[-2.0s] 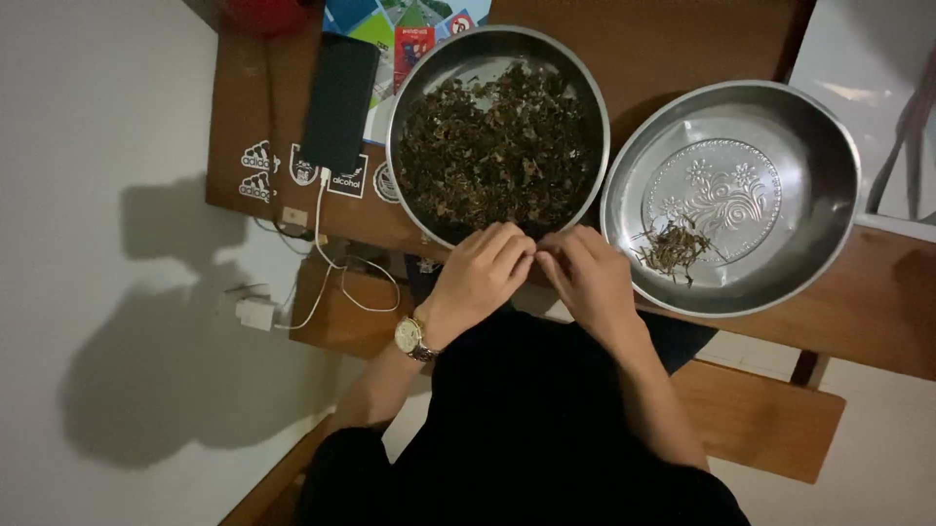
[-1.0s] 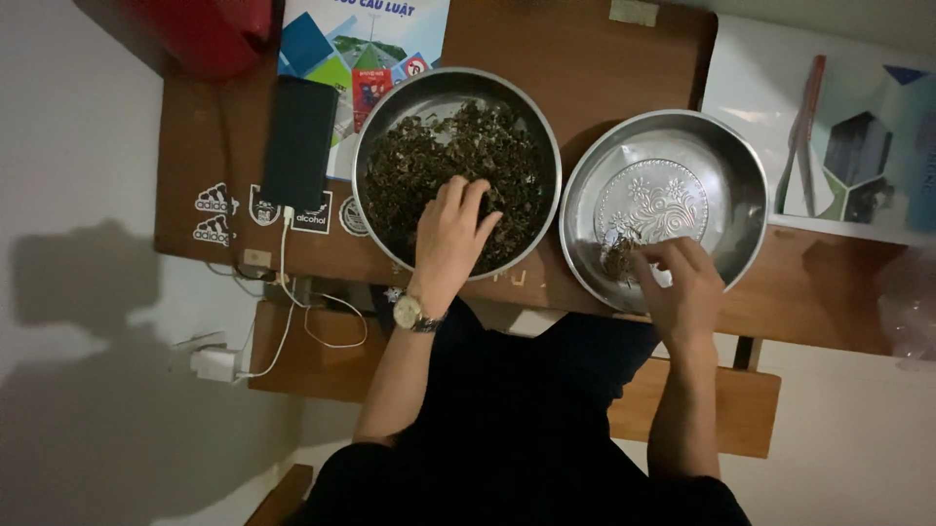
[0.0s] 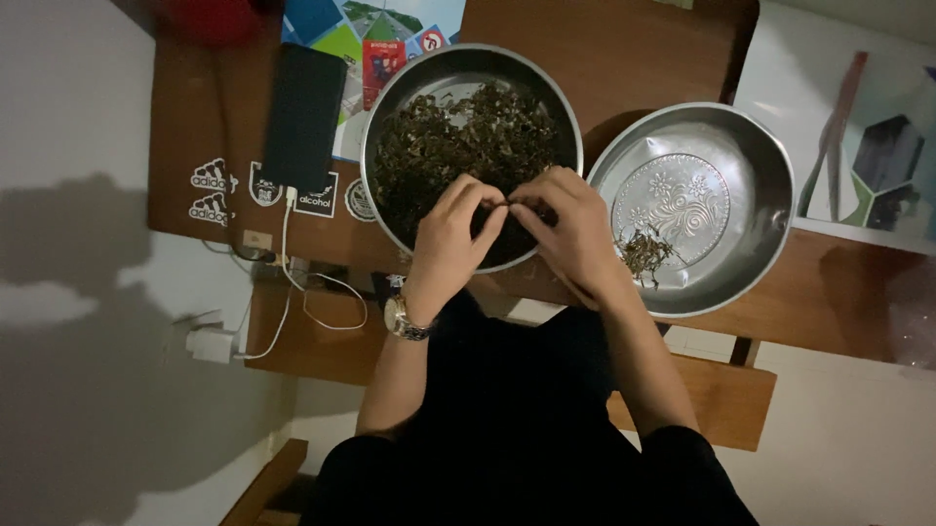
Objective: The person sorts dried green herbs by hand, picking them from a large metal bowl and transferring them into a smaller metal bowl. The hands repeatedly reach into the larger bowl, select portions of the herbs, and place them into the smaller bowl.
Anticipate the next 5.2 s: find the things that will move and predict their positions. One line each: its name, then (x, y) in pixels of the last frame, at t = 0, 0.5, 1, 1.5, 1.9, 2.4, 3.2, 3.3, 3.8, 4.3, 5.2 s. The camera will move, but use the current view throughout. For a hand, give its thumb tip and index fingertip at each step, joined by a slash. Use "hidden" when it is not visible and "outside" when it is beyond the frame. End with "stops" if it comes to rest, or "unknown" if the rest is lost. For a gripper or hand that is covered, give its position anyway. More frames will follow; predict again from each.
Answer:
dried herb sprig: (507, 203) (512, 213) (544, 196) hidden hidden hidden hidden hidden hidden hidden hidden
left hand: (503, 205)/(500, 207) (500, 217)/(503, 227) (430, 161)/(434, 165) (468, 192)/(458, 182) (475, 191)/(467, 202) (471, 209)/(462, 210) (481, 211)/(476, 215) (482, 214)/(478, 211) (485, 217)/(480, 222) (486, 239)/(475, 236) (462, 238)/(455, 232)
right hand: (510, 201)/(513, 193) (524, 205)/(519, 208) (542, 202)/(549, 192) (511, 198)/(508, 179) (530, 197)/(533, 197) (525, 195)/(528, 191) (525, 193)/(524, 193) (524, 192)/(525, 193) (536, 217)/(538, 210) (517, 235)/(517, 229) (507, 227)/(506, 228)

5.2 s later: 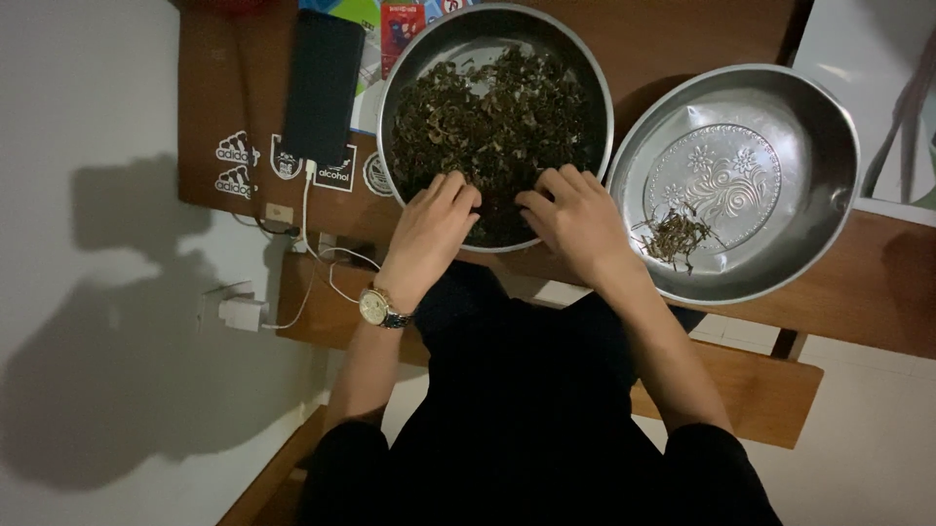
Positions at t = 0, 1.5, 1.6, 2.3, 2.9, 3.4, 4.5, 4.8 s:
left hand: (481, 214)/(474, 209) (456, 218)/(460, 209) (459, 219)/(462, 209) (460, 224)/(471, 200) (452, 222)/(466, 199) (451, 218)/(461, 200) (450, 218)/(461, 204) (457, 201)/(454, 204)
right hand: (529, 204)/(528, 205) (501, 199)/(504, 207) (501, 202)/(505, 207) (499, 202)/(503, 211) (498, 206)/(499, 211) (496, 210)/(497, 214) (498, 213)/(503, 217) (526, 213)/(533, 215)

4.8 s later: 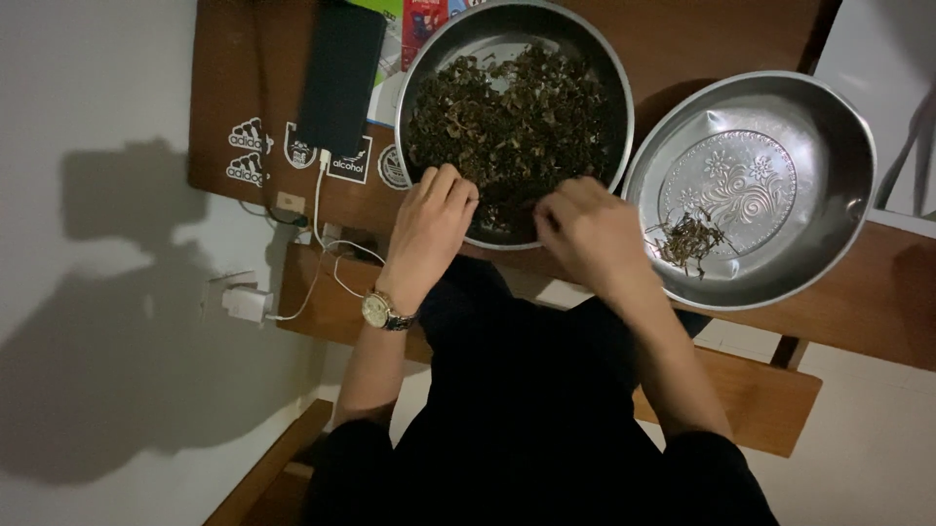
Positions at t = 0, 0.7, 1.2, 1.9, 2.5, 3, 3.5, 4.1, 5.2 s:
dried herb sprig: hidden hidden hidden hidden hidden hidden hidden (511, 213) (715, 239)
left hand: (472, 199)/(469, 201) (478, 220)/(474, 216) (470, 224)/(467, 219) (462, 218)/(460, 210) (432, 222)/(436, 218) (438, 230)/(440, 231) (434, 226)/(435, 224) (451, 214)/(448, 202) (458, 185)/(455, 185)
right hand: (541, 213)/(548, 216) (684, 225)/(692, 225) (494, 207)/(499, 216) (482, 202)/(496, 216) (493, 204)/(495, 212) (491, 197)/(496, 203) (501, 208)/(500, 207) (515, 211)/(512, 202) (722, 242)/(731, 242)

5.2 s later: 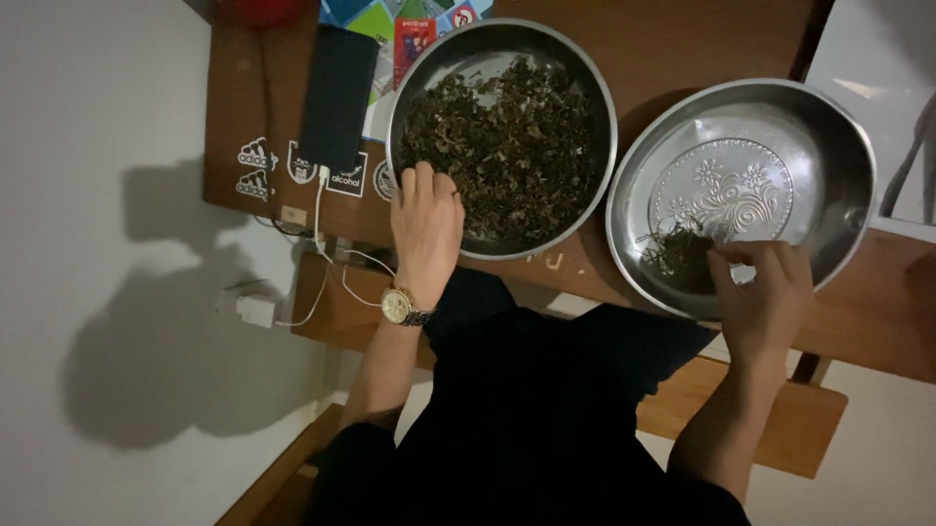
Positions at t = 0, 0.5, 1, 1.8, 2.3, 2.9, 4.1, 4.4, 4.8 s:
dried herb sprig: hidden hidden hidden (560, 276) (711, 247) (712, 249) hidden hidden hidden
left hand: (449, 196)/(446, 197) (448, 192)/(445, 193) (463, 207)/(460, 215) (550, 272)/(545, 277) (466, 212)/(460, 207) (478, 206)/(475, 208) (463, 209)/(461, 220) (474, 234)/(473, 239) (507, 270)/(504, 279)
right hand: (718, 251)/(726, 251) (715, 254)/(726, 253) (711, 255)/(729, 242) (565, 272)/(567, 273) (723, 250)/(719, 244) (723, 254)/(723, 245) (685, 253)/(687, 244) (560, 259)/(563, 251) (518, 275)/(516, 270)

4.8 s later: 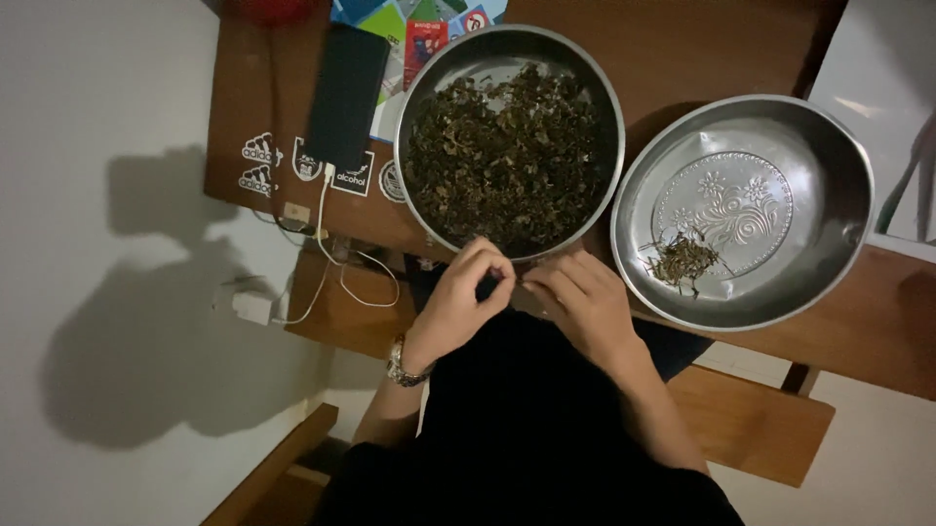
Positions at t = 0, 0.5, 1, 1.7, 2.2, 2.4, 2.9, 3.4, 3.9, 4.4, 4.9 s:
dried herb sprig: (519, 281) (612, 278) (691, 262) hidden hidden hidden hidden hidden hidden hidden hidden
dried herb sprig: hidden hidden hidden hidden hidden hidden hidden hidden (502, 211) (543, 224) (710, 253)
left hand: (513, 275)/(509, 283) (529, 289)/(528, 283) (449, 231)/(439, 210) (443, 230)/(436, 207) (444, 230)/(437, 205) (447, 230)/(437, 203) (433, 237)/(422, 210) (426, 241)/(415, 212) (437, 239)/(432, 212) (452, 224)/(451, 212) (418, 225)/(432, 213)
right hand: (523, 280)/(522, 276) (614, 270)/(621, 269) (695, 264)/(703, 265) (497, 210)/(500, 209) (477, 195)/(480, 194) (473, 199)/(475, 194) (448, 199)/(455, 198) (454, 196)/(462, 194) (504, 206)/(509, 210) (543, 221)/(549, 222) (718, 257)/(719, 256)

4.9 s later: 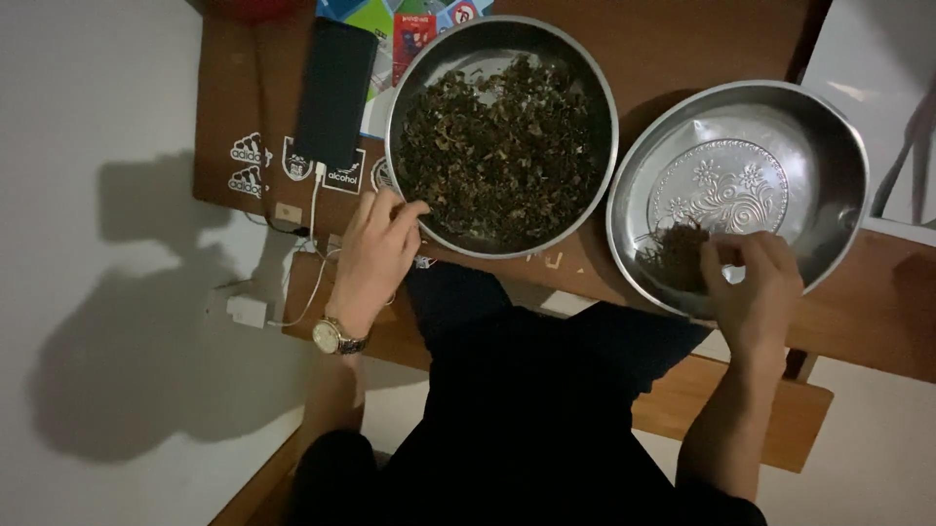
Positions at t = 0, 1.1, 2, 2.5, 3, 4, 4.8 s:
left hand: (410, 222)/(424, 208) (414, 225)/(429, 206) (439, 240)/(433, 223) (440, 240)/(435, 223) (442, 239)/(436, 226) (439, 222)/(436, 217) (434, 216)/(433, 208)
right hand: (713, 245)/(713, 243) (703, 247)/(706, 244) (499, 259)/(499, 243) (454, 261)/(460, 235) (456, 232)/(464, 225) (471, 218)/(475, 216) (694, 220)/(696, 220)

